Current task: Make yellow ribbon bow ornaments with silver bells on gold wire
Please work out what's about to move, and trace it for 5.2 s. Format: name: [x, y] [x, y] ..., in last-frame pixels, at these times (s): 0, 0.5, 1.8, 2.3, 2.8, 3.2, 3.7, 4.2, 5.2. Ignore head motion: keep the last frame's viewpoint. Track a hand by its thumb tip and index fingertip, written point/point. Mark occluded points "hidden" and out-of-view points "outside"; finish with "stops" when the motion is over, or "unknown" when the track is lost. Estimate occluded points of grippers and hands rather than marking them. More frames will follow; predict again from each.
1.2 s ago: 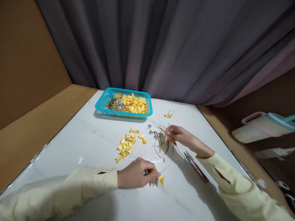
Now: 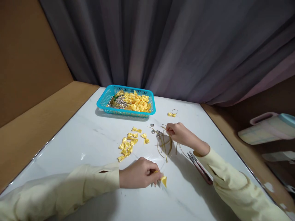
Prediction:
yellow ribbon bow: [163, 180] [164, 181] [164, 176] [165, 159] [166, 144] [183, 126] [185, 127] [186, 131] [187, 133]
needle with thread: [165, 131] [163, 132] [185, 132] [209, 160] hidden [210, 146] [194, 148] stops
silver bell: [161, 134] [161, 135] hidden hidden [195, 204] [181, 167] [173, 146] [174, 154] [174, 161]
left hand: [162, 175]/[159, 185] [162, 176]/[159, 186] [161, 170]/[161, 181] [160, 160]/[161, 163] [161, 144]/[163, 146] [181, 125]/[177, 131] [183, 125]/[177, 134] [185, 130]/[179, 134] [184, 132]/[180, 136]
right hand: [174, 134]/[169, 135] [173, 136]/[168, 136] [189, 125]/[190, 127] unknown

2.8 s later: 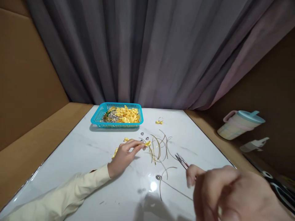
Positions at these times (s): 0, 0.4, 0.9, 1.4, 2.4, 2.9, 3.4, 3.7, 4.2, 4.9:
yellow ribbon bow: [147, 144] [152, 128] [152, 128] [153, 130] [154, 132] [153, 134] [152, 133] [153, 133] [158, 140] [162, 147]
needle with thread: [190, 198] [160, 135] [157, 140] [156, 140] [156, 139] [156, 140] [153, 139] [150, 139] [155, 140] [155, 139]
silver bell: [159, 177] [156, 157] [155, 144] [157, 150] [157, 155] [158, 159] [152, 161] [149, 152] [147, 155] [160, 176]
left hand: [143, 145]/[145, 147] [149, 127]/[149, 132] [150, 126]/[148, 133] [151, 129]/[150, 134] [151, 131]/[150, 135] [150, 136]/[150, 139] [147, 138]/[150, 140] [146, 136]/[151, 137] [149, 142]/[156, 144] [153, 150]/[164, 151]
right hand: outside [162, 136]/[163, 139] [157, 140]/[159, 148] [158, 140]/[162, 154] [159, 140]/[159, 152] [158, 142]/[160, 151] [156, 141]/[155, 153] [155, 139]/[151, 147] [159, 137]/[162, 142] [153, 136]/[162, 150]

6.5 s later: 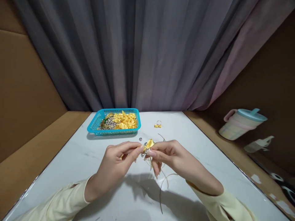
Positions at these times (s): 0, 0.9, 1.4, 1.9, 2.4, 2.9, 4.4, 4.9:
yellow ribbon bow: [148, 145] [146, 148] [145, 149] [146, 144] [145, 139] [143, 140] [140, 167] [136, 161]
needle with thread: [151, 163] hidden hidden hidden hidden [152, 159] [139, 200] [137, 195]
silver bell: [147, 152] [146, 145] [147, 144] [146, 143] [146, 143] [144, 144] [137, 174] [137, 165]
left hand: [141, 148]/[144, 152] [149, 148]/[146, 154] [149, 152]/[144, 146] [150, 146]/[156, 148] [144, 139]/[149, 139] [141, 140]/[144, 144] [136, 167]/[135, 178] [134, 165]/[132, 166]
right hand: [146, 150]/[151, 166] [149, 148]/[150, 158] [150, 145]/[154, 158] [142, 164]/[142, 172] [147, 158]/[147, 166] [156, 152]/[159, 164] [148, 160]/[152, 171] [151, 150]/[145, 150]

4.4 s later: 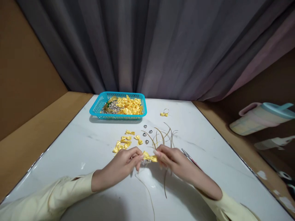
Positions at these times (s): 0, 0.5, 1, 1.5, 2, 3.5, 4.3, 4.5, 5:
yellow ribbon bow: [149, 158] [143, 149] [144, 150] [145, 152] [145, 152] [145, 152] [145, 152] hidden hidden
silver bell: [145, 163] [143, 153] [143, 154] [143, 155] [143, 155] [143, 155] [143, 155] hidden hidden
gold wire piece: hidden hidden [155, 146] [154, 145] [151, 153] [154, 140] [150, 133] [154, 156] [158, 159]
left hand: [143, 156]/[141, 166] [139, 153]/[137, 153] [147, 145]/[154, 141] [142, 141]/[151, 138] [144, 145]/[150, 142] [144, 129]/[145, 138] [145, 131]/[144, 138] [150, 146]/[148, 158] [156, 162]/[151, 167]
right hand: [157, 150]/[160, 160] [158, 139]/[151, 138] [156, 137]/[151, 137] [156, 136]/[152, 137] [155, 148]/[153, 147] [168, 141]/[167, 146] [158, 135]/[157, 138] [160, 148]/[156, 143] [164, 161]/[160, 149]

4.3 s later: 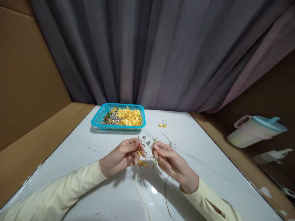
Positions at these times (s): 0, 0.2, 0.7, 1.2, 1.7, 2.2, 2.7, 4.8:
gold wire piece: [147, 145] [150, 167] [153, 170] [150, 173] [150, 171] [150, 171] [150, 173] [179, 143]
left hand: [142, 142]/[141, 150] [146, 157]/[144, 169] [151, 173]/[147, 179] [150, 174]/[148, 181] [148, 169]/[148, 180] [148, 172]/[147, 182] [148, 174]/[146, 186] unknown
right hand: [154, 147]/[153, 149] [155, 159]/[152, 154] [159, 172]/[155, 160] [151, 173]/[152, 175] [149, 170]/[153, 176] [148, 173]/[152, 178] [151, 173]/[151, 181] [188, 150]/[189, 156]

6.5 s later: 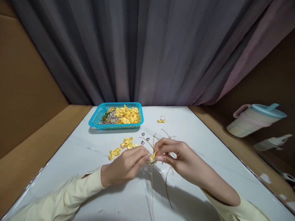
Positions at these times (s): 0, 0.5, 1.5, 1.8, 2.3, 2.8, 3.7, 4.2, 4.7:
yellow ribbon bow: [151, 158] [152, 155] [152, 156] [153, 156] [152, 156] [153, 156] [153, 150] [153, 152] [152, 152]
needle with thread: [152, 182] [155, 180] [156, 178] [157, 177] [158, 176] [158, 177] [156, 181] [154, 185] [152, 190]
right hand: [155, 155]/[156, 165] [161, 154]/[161, 165] [161, 155]/[157, 161] [162, 157]/[159, 162] [165, 160]/[159, 163] [167, 163]/[160, 163] outside unknown

